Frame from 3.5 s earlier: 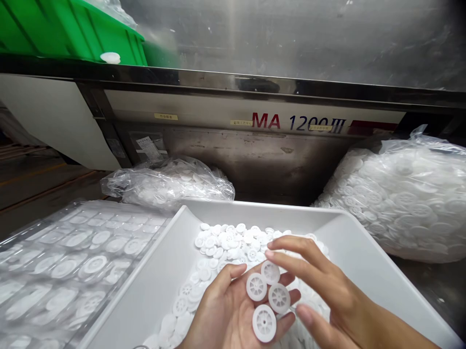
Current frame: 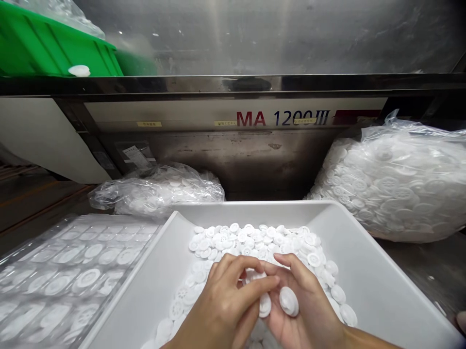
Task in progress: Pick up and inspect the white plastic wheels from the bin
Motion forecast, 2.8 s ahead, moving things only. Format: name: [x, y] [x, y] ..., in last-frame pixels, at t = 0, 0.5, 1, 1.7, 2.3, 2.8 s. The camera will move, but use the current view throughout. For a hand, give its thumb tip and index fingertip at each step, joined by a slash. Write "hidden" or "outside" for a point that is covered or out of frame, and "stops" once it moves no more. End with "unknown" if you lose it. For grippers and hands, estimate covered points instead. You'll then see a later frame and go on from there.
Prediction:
left hand: [257, 294]/[284, 282] [262, 283]/[263, 250] [243, 255]/[247, 243] [238, 262]/[276, 281] [239, 267]/[261, 290] [236, 269]/[266, 285]
right hand: [276, 253]/[253, 263] [277, 251]/[254, 258] [275, 255]/[258, 264] [275, 253]/[250, 256] stops

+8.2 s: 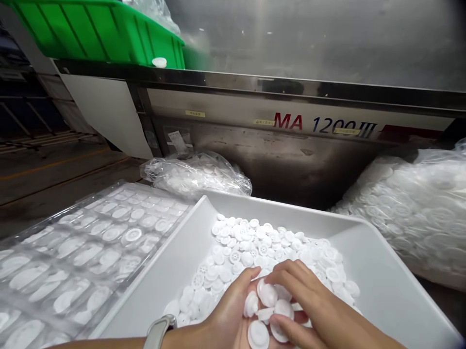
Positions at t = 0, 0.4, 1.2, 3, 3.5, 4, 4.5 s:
handful of white plastic wheels: [266, 312] [265, 306] [270, 309] [266, 295] stops
left hand: [265, 262]/[282, 287] [269, 263]/[282, 268] [278, 276]/[288, 279] [272, 269]/[287, 270] [273, 275]/[286, 269] [272, 271]/[285, 269] [273, 269]/[284, 266]
right hand: [278, 319]/[269, 301] [291, 309]/[277, 304] [301, 304]/[296, 310] [305, 331]/[305, 328] [304, 339]/[304, 323] [302, 321]/[306, 322] [313, 302]/[310, 326]

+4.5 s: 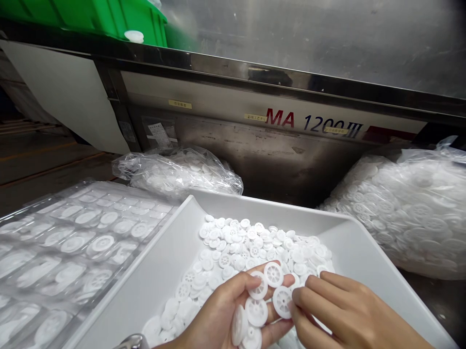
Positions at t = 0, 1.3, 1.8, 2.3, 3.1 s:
left hand: [269, 277]/[280, 273] [266, 274]/[280, 267] [260, 265]/[280, 261] [268, 274]/[270, 284] [265, 280]/[277, 261]

